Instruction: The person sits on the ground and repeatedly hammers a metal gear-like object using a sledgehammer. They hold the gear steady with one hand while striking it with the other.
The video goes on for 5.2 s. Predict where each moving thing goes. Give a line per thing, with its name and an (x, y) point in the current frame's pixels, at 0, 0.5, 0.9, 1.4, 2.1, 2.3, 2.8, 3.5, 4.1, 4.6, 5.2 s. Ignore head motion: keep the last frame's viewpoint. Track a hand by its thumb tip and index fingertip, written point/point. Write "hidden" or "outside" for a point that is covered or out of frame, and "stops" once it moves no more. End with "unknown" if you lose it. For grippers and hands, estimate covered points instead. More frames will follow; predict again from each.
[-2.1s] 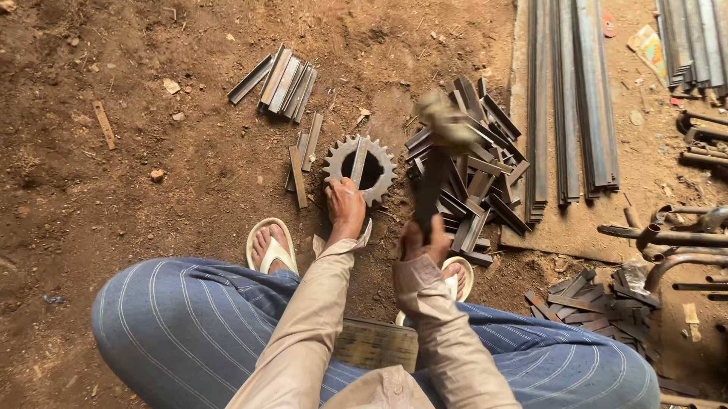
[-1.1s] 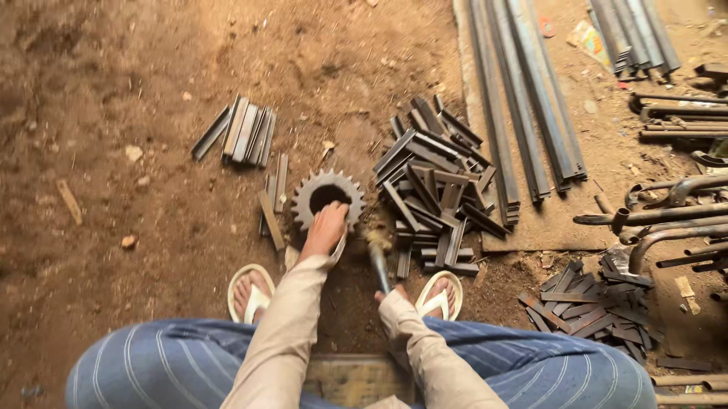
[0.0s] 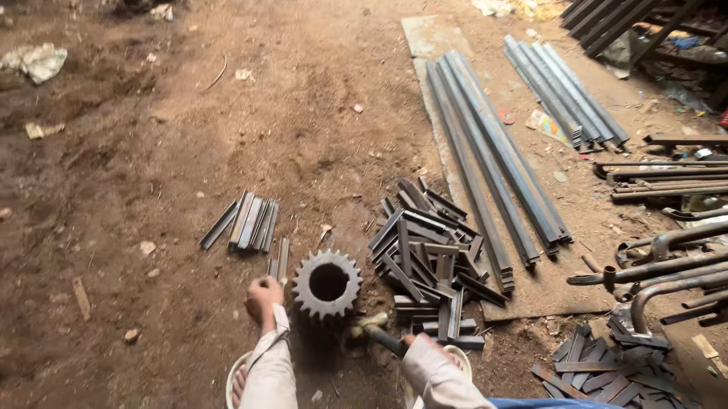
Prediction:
ball-peen hammer: (383, 337) (354, 315) (348, 304) (365, 329) (387, 284) (469, 257) (351, 312) (335, 320) (436, 237) (410, 304) (356, 341)
short rusty angle iron piece: (271, 299) (265, 295) (263, 293) (285, 259) (314, 323) (312, 324) (315, 331) (309, 323) (315, 295) (328, 295) (323, 295)
left hand: (272, 275)/(274, 279) (265, 305)/(254, 314) (263, 308)/(266, 316) (283, 274)/(287, 274) (320, 335)/(301, 341) (316, 339)/(302, 345) (321, 344)/(309, 350) (315, 340)/(308, 348) (324, 299)/(315, 297) (331, 290)/(327, 287) (325, 296)/(323, 290)
right hand: (400, 359)/(409, 350) (354, 320)/(365, 318) (352, 300)/(362, 295) (373, 347)/(378, 328) (382, 340)/(387, 348) (388, 321)/(385, 319) (356, 373)/(361, 375) (353, 365)/(362, 359) (392, 332)/(399, 332) (391, 381)/(403, 379) (381, 407)/(394, 395)

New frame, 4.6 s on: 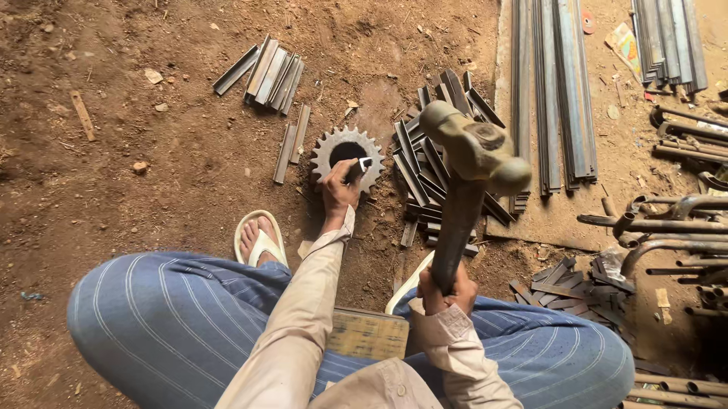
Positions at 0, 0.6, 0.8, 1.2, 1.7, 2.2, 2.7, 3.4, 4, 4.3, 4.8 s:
ball-peen hammer: (462, 199) (382, 221) (403, 210) (380, 218) (439, 191) (363, 199) (470, 177) (415, 161) (387, 203) (384, 204) (382, 195)
short rusty angle iron piece: (357, 169) (350, 168) (348, 168) (344, 179) (340, 192) (338, 191) (339, 193) (333, 190) (316, 164) (333, 104) (326, 189)
left hand: (361, 165)/(356, 161) (352, 170)/(351, 163) (353, 167)/(352, 163) (350, 169)/(348, 161) (352, 197)/(337, 203) (347, 199)/(336, 205) (346, 201)/(336, 205) (349, 200)/(340, 201) (330, 157)/(320, 163) (273, 107)/(308, 89) (337, 194)/(335, 196)
right hand: (422, 266)/(430, 267) (393, 284)/(407, 277) (403, 283)/(413, 278) (393, 286)/(406, 273) (418, 273)/(422, 270) (372, 248)/(384, 251) (412, 247)/(419, 239) (399, 257)/(412, 235) (375, 247)/(391, 239) (376, 250)/(392, 245) (373, 242)/(385, 239)

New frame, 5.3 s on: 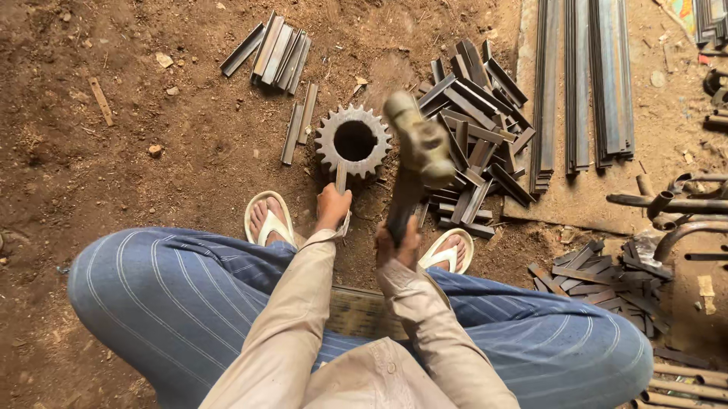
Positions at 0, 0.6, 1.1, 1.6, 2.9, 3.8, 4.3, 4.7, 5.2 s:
ball-peen hammer: (409, 182) (404, 168) (382, 179) (357, 195) (391, 185) (393, 181) stops
short rusty angle iron piece: (340, 181) (340, 180) (338, 180) (338, 185) (350, 130) (348, 133) (351, 134) stops
left hand: (348, 190)/(336, 189) (354, 189)/(336, 185) (350, 189)/(340, 194) (348, 192)/(344, 199) (350, 133)/(358, 135) (348, 139)/(358, 150) (348, 130)/(360, 146) (354, 130)/(362, 144) (356, 163)/(346, 149)
right hand: (379, 229)/(386, 227) (379, 230)/(386, 228) (376, 240)/(386, 233) (365, 234)/(378, 226) (391, 227)/(394, 238) (390, 221)/(387, 233) stops

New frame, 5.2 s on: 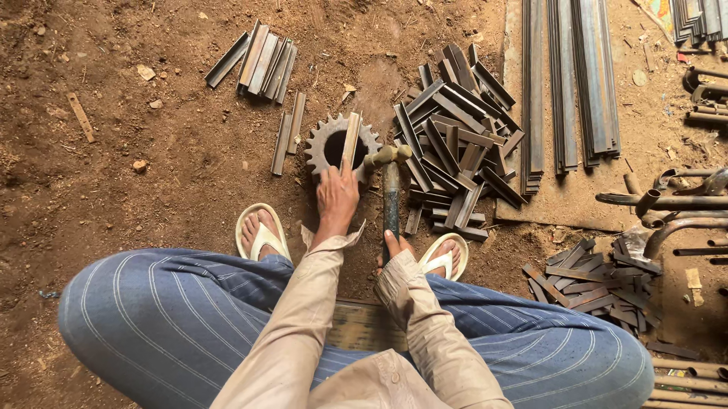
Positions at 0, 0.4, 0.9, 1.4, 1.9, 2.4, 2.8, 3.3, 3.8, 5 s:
ball-peen hammer: (391, 193) (388, 199) (373, 191) (400, 155) (395, 186) (396, 185) (396, 186) (397, 185) (416, 185) (385, 196)
short rusty angle iron piece: (350, 143) (350, 147) (347, 142) (349, 153) (348, 143) (357, 133) (357, 133) (348, 142) (350, 143) (313, 122)
left hand: (352, 176)/(342, 162) (350, 181)/(345, 164) (348, 182)/(343, 165) (348, 189)/(343, 174) (346, 164)/(352, 165) (359, 134)/(361, 142) (360, 130)/(357, 136) (352, 171)/(341, 169) (355, 174)/(343, 173) (330, 135)/(307, 125)
right hand: (387, 235)/(385, 246) (381, 245)/(390, 247) (374, 232)/(385, 232) (381, 206)/(392, 209) (389, 230)/(404, 227) (389, 229)/(401, 230) (390, 229)/(400, 232) (389, 229)/(399, 233) (378, 220)/(390, 215) (380, 249)/(394, 247)

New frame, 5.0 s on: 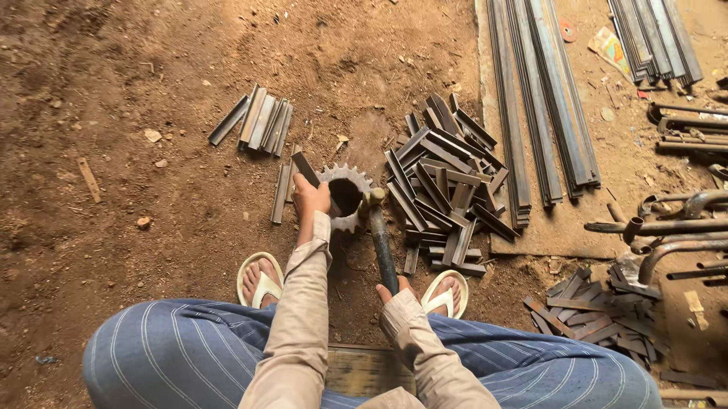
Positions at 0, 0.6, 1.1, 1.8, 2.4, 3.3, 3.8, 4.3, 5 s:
ball-peen hammer: (380, 236) (374, 245) (380, 238) (382, 235) (381, 235) (380, 235) (384, 234) (416, 223) (368, 223)
short rusty angle iron piece: (307, 173) (339, 174) (339, 196) (342, 183) (339, 183) (339, 189) (341, 188) (338, 190) (354, 230)
left hand: (324, 183)/(301, 176) (344, 166)/(358, 171) (342, 191)/(344, 203) (341, 180)/(344, 178) (338, 183)/(340, 179) (347, 205)/(333, 201) (349, 215)/(335, 215) (350, 219)/(338, 217) (348, 214)/(350, 222)
right hand: (380, 288)/(393, 284) (372, 292)/(389, 278) (377, 288)/(388, 285) (379, 286)/(391, 281) (379, 285)/(391, 280) (379, 286)/(391, 280) (379, 283)/(390, 279) (388, 275)/(393, 260) (381, 269)/(392, 257)

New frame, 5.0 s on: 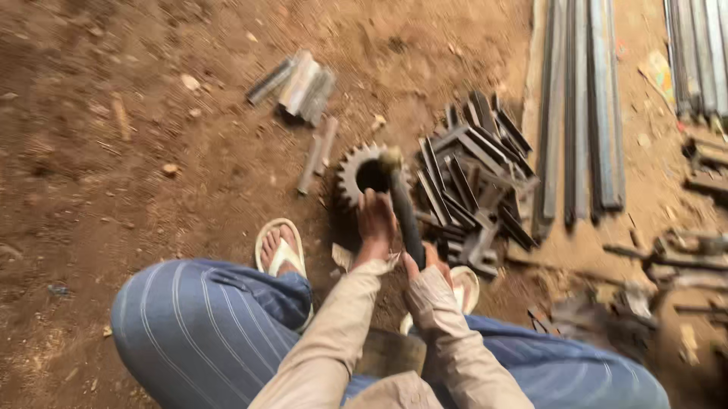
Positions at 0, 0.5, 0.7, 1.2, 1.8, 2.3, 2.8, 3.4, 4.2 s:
ball-peen hammer: (403, 207) (472, 206) (444, 217) (404, 232) (410, 228) (418, 241) (426, 216) (440, 220) (408, 226)
short rusty angle iron piece: (391, 211) (397, 241) (397, 241) (397, 241) (397, 241) (403, 282) (420, 295) (371, 167) (397, 166)
left hand: (378, 194)/(378, 202) (384, 219)/(377, 212) (382, 239)/(380, 235) (371, 251)/(373, 245) (378, 246)/(377, 236) (389, 264)/(381, 256) (390, 262)/(382, 263) (344, 179)/(340, 174) (386, 171)/(387, 167)
right hand: (408, 256)/(420, 247) (450, 258)/(448, 259) (430, 258)/(430, 258) (400, 277)/(411, 270) (407, 282)/(423, 272) (467, 257)/(474, 255) (481, 164)/(491, 166) (500, 220)/(505, 223) (432, 273)/(449, 265)

